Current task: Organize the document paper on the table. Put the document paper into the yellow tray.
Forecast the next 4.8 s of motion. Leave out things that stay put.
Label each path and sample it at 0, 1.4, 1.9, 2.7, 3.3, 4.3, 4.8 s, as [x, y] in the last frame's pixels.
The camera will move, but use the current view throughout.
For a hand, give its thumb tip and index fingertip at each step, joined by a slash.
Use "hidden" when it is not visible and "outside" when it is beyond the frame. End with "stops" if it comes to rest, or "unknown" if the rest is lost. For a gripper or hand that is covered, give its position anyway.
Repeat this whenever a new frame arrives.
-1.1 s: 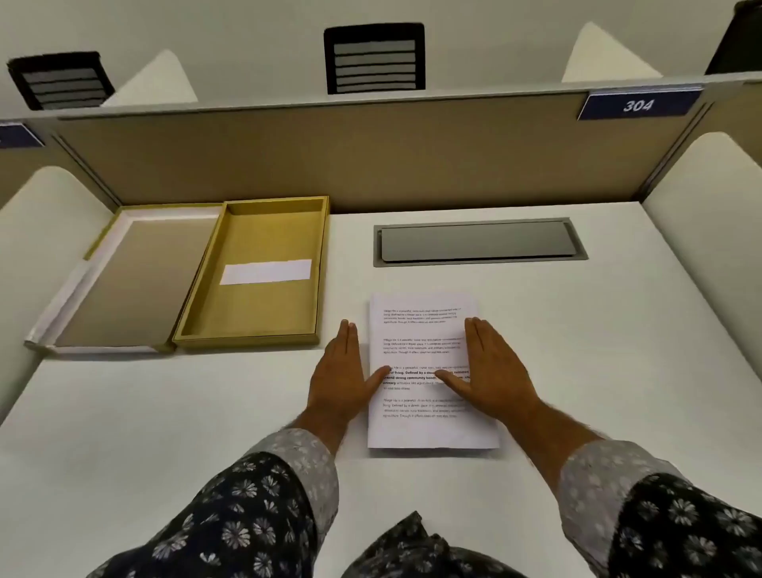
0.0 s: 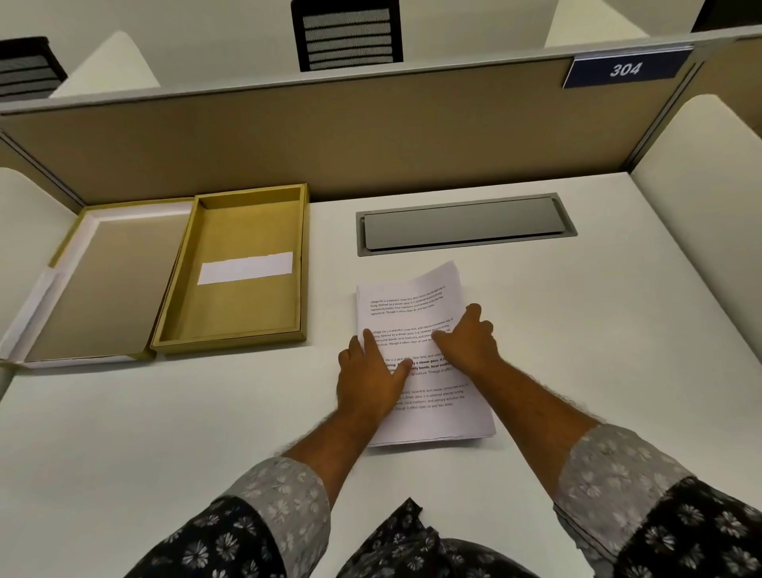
stack of printed white paper: [420, 355] [485, 525] [455, 431] [38, 348] [2, 251] [89, 239] [78, 240]
left hand: [409, 360]/[365, 330] [379, 400]/[372, 372] [385, 419]/[383, 405] [240, 373]/[236, 333] [183, 315]/[182, 290] [211, 302]/[192, 283] [203, 306]/[195, 285]
right hand: [434, 334]/[463, 317] [460, 395]/[466, 354] [477, 413]/[460, 381] [321, 360]/[330, 326] [244, 298]/[255, 277] [261, 296]/[281, 280] [272, 302]/[284, 286]

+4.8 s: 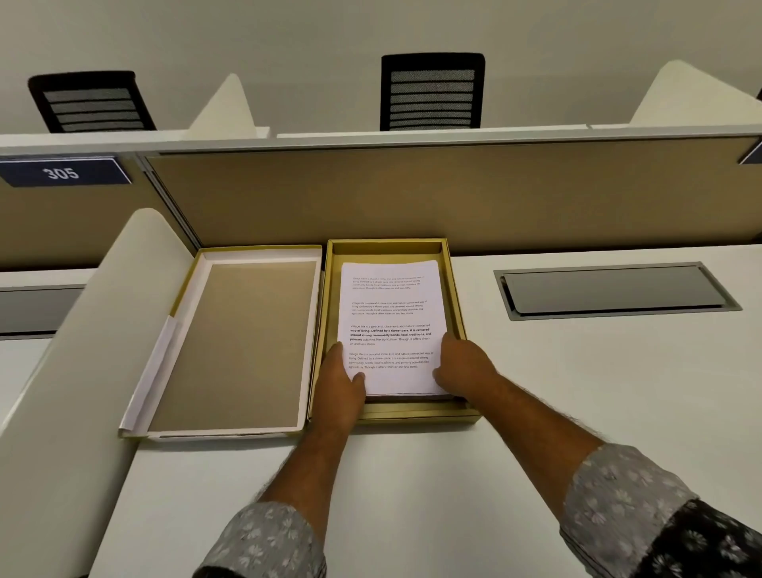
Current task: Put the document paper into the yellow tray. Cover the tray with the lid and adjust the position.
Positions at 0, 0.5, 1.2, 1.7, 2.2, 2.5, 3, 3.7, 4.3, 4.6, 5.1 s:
stack of printed white paper: [392, 328] [392, 339] [408, 409] [408, 409] [408, 409] [408, 409] [408, 409] hidden hidden hidden hidden
yellow box lid with white panel: [232, 342] [232, 342] [234, 340] [220, 319] [281, 302] [278, 301] [349, 318] [391, 331] [391, 322] [391, 323] [388, 330]
left hand: [360, 373]/[349, 347] [329, 383]/[306, 363] [259, 423]/[219, 428] [260, 416]/[211, 405] [300, 434]/[255, 410] [306, 443]/[266, 421] [287, 449]/[293, 445] [309, 427]/[308, 413] [318, 392]/[312, 381] [338, 366]/[314, 341] [354, 296]/[329, 274]
right hand: [435, 372]/[442, 352] [435, 361]/[448, 337] [469, 420]/[472, 390] [445, 401]/[457, 365] [196, 345]/[235, 309] [231, 366]/[245, 323] [450, 386]/[443, 348] [482, 410]/[484, 389] [479, 399]/[475, 378] [463, 367]/[468, 337] [444, 292]/[454, 276]

